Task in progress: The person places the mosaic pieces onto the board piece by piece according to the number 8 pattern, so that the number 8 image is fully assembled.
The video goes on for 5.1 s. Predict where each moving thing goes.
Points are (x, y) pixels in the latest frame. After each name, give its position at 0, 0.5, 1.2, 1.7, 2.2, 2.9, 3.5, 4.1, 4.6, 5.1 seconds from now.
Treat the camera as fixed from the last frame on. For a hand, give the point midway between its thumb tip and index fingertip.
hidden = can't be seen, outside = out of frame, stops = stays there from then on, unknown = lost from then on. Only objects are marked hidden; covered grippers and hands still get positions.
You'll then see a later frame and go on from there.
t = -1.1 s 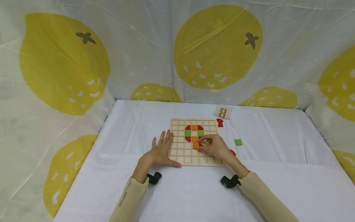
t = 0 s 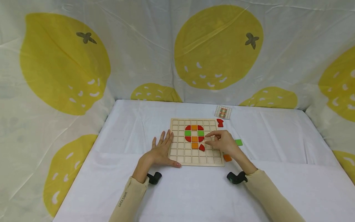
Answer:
red quarter-circle tile: (220, 125) (220, 125) (220, 125) (220, 126) (223, 128) (202, 139) (189, 145) stops
right hand: (202, 140) (219, 128) (218, 125) (219, 127) (221, 129) (201, 141) (187, 147) (186, 147) (193, 147) (200, 149)

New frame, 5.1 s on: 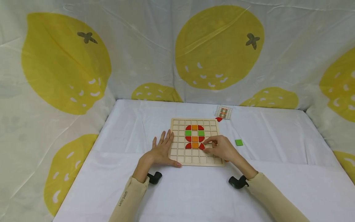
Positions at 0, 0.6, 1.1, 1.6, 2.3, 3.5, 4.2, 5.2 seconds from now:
red quarter-circle tile: (219, 120) (219, 120) (219, 120) (219, 120) (219, 120) (219, 120) (220, 123) (226, 139)
right hand: (200, 149) (200, 148) (198, 147) (186, 146) (197, 137) (217, 121) (217, 124) (231, 141)

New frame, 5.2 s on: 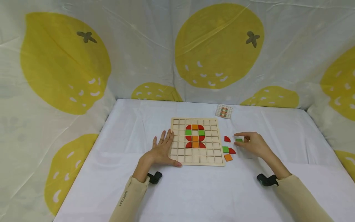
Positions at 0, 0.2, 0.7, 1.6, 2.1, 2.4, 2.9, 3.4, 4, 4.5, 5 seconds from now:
green square tile: (239, 141) (239, 142) (240, 143) (210, 148) (206, 150) stops
right hand: (232, 141) (237, 143) (239, 145) (208, 150) (204, 151) (203, 152) (201, 151) (212, 147) (228, 142) (222, 138) (226, 141)

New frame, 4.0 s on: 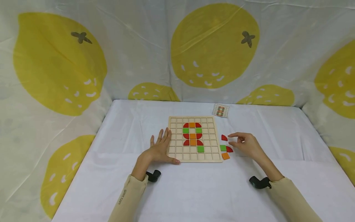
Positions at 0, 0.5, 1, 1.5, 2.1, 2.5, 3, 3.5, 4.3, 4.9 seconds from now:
red quarter-circle tile: (224, 138) (223, 137) (226, 142) (227, 142) (227, 142) (223, 144) (207, 155) (203, 156) stops
right hand: (226, 141) (219, 137) (223, 140) (226, 144) (225, 144) (220, 146) (202, 157) (200, 157) (198, 157) (221, 151)

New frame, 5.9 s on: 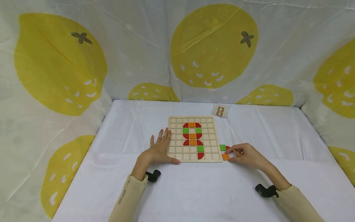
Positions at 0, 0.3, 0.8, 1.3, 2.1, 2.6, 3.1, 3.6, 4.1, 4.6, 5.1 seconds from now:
orange square tile: (226, 157) (226, 157) (210, 153) (195, 156) stops
green square tile: (223, 147) (223, 147) (223, 147) (223, 147) (223, 147) (223, 147) (223, 147) (223, 148) (223, 149) (214, 147) (191, 149)
right hand: (225, 159) (226, 158) (209, 155) (193, 158) (192, 158) (204, 152) (220, 149) (222, 149) (223, 150) (213, 148) (189, 151)

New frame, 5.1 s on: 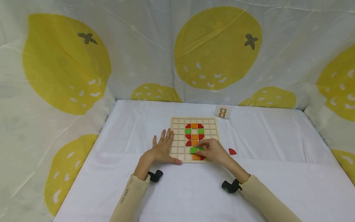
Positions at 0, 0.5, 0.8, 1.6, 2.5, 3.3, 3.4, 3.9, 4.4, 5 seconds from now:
red quarter-circle tile: (232, 152) (232, 152) (232, 152) (232, 152) (232, 150) (228, 151) (228, 151) (226, 149) (226, 146) (192, 158)
right hand: (192, 151) (188, 151) (188, 151) (189, 149) (229, 151) (226, 151) (226, 151) (223, 152) (224, 149) (191, 160)

